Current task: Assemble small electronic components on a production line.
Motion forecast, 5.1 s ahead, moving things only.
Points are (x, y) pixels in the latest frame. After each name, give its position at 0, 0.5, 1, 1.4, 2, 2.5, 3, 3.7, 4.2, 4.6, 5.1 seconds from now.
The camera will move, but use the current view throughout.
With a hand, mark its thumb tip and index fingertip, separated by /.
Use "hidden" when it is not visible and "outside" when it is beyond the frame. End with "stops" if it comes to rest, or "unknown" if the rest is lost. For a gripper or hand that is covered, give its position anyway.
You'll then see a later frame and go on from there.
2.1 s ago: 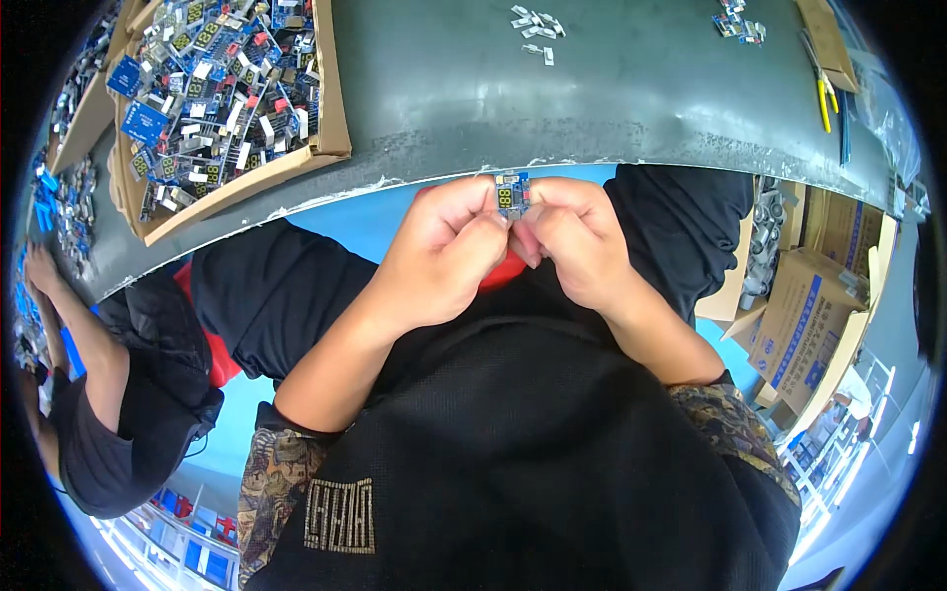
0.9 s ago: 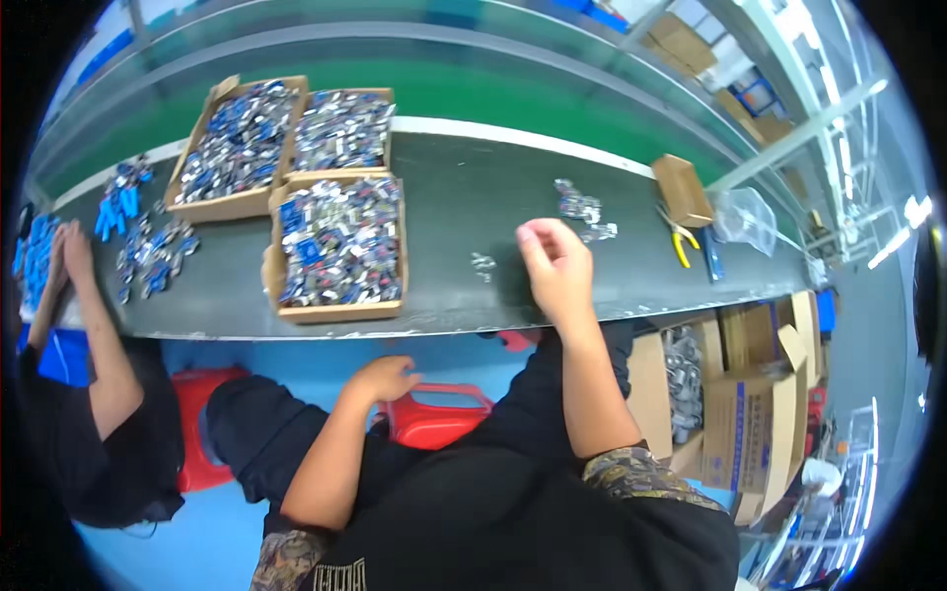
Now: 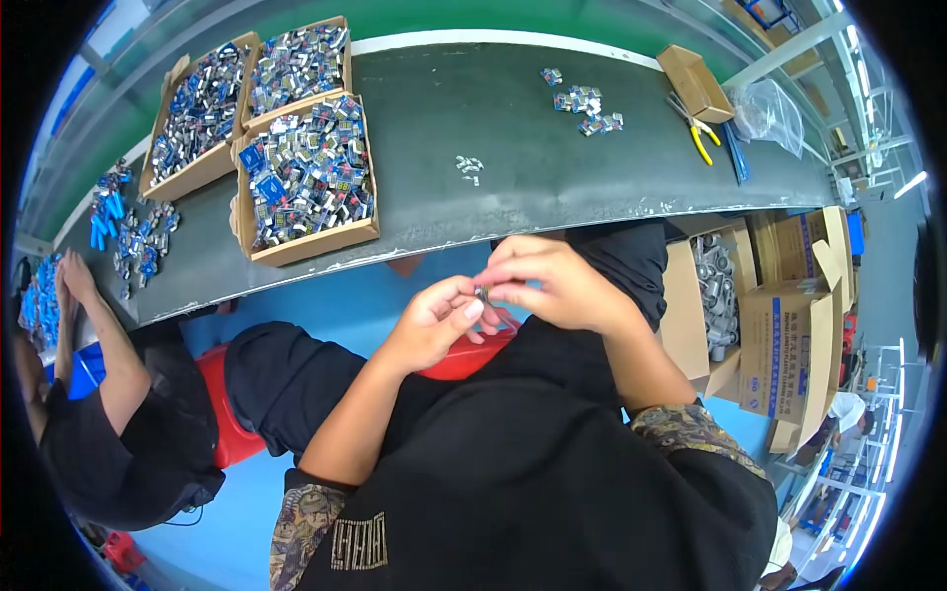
small blue display circuit board: (482, 295) (480, 296) (464, 288) (465, 276) (480, 285) (472, 287) (453, 282) (468, 285) (466, 277) (473, 274) (462, 272)
tiny silver metal connector: (476, 182) (476, 182) (481, 188) (485, 220) (492, 277) (482, 278) (461, 276) (466, 276) (463, 263) (469, 259) (459, 258)
left hand: (477, 298)/(491, 300) (467, 300)/(481, 310) (458, 293)/(468, 300) (458, 290)/(467, 293) (475, 298)/(473, 298) (468, 301)/(466, 299) (447, 293)/(451, 288) (465, 296)/(469, 301) (460, 279)/(467, 286) (466, 285)/(464, 298) (458, 291)/(462, 308)
right hand: (502, 289)/(489, 271) (497, 187)/(491, 170) (496, 188)/(493, 178) (497, 240)/(496, 237) (508, 272)/(495, 273) (495, 277)/(485, 276) (477, 275)/(471, 268) (477, 274)/(473, 270) (481, 286)/(479, 303) (485, 282)/(485, 299) (474, 282)/(480, 299)

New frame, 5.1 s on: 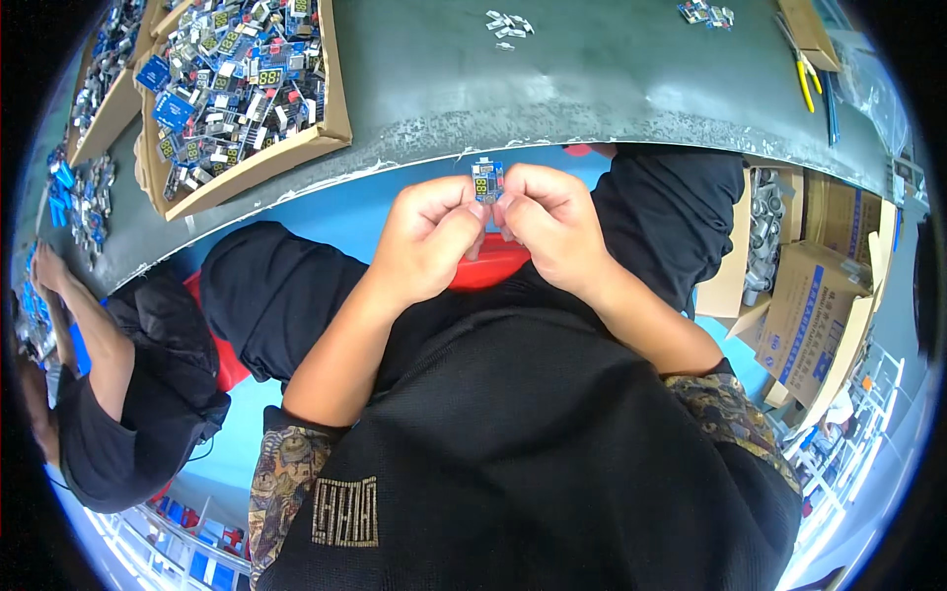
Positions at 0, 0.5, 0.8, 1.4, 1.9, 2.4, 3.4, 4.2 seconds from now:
small blue display circuit board: (487, 182) (490, 180) (487, 186) (516, 194) hidden hidden hidden hidden
small blue display circuit board: outside outside outside outside outside outside (509, 173) (498, 174)
tiny silver metal connector: (505, 46) (505, 46) (505, 46) (505, 46) (505, 46) (505, 46) (505, 46) (486, 88)
left hand: (479, 206)/(483, 232) (479, 204)/(500, 224) (478, 202)/(502, 227) (482, 289)/(486, 283) (484, 217)/(472, 197) (468, 210)/(455, 188) (477, 194)/(495, 184) (453, 199)/(470, 185)
right hand: (504, 201)/(512, 227) (507, 195)/(506, 218) (503, 199)/(498, 222) (532, 199)/(558, 228) outside outside (535, 141)/(528, 98) (522, 94)/(516, 68)

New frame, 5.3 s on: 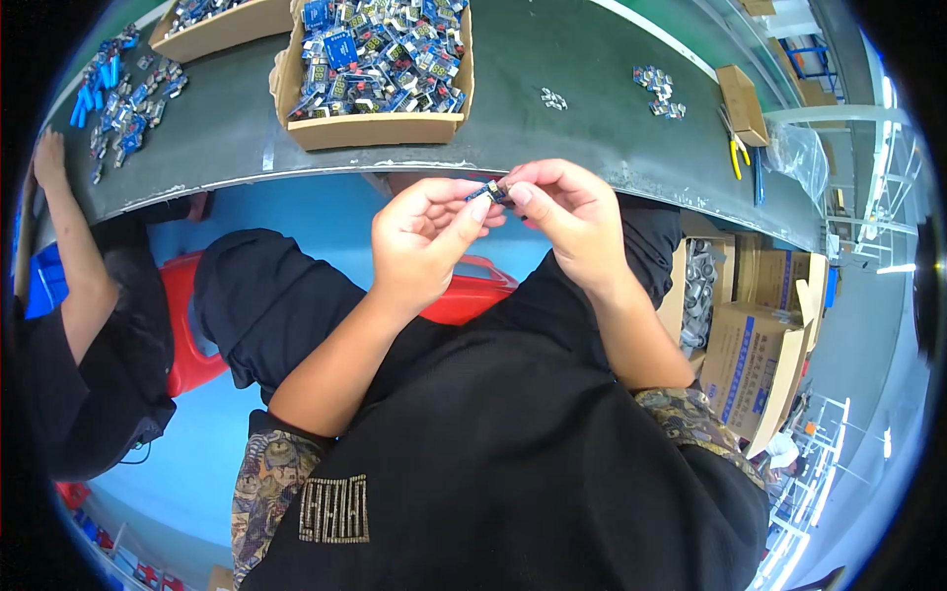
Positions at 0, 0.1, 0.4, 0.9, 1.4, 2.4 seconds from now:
small blue display circuit board: (488, 192) (492, 194) (499, 199) (497, 201) (520, 215) (506, 217)
tiny silver metal connector: (503, 188) (507, 189) (513, 195) (508, 197) (539, 207) (524, 194)
left hand: (482, 207)/(482, 188) (487, 213)/(488, 192) (490, 216)/(494, 195) (495, 216)/(497, 198) (522, 221)/(523, 205) (514, 228)/(508, 248)
right hand: (523, 188)/(517, 180) (522, 197)/(513, 189) (530, 197)/(520, 189) (523, 204)/(517, 194) (559, 204)/(545, 208) (536, 222)/(533, 244)

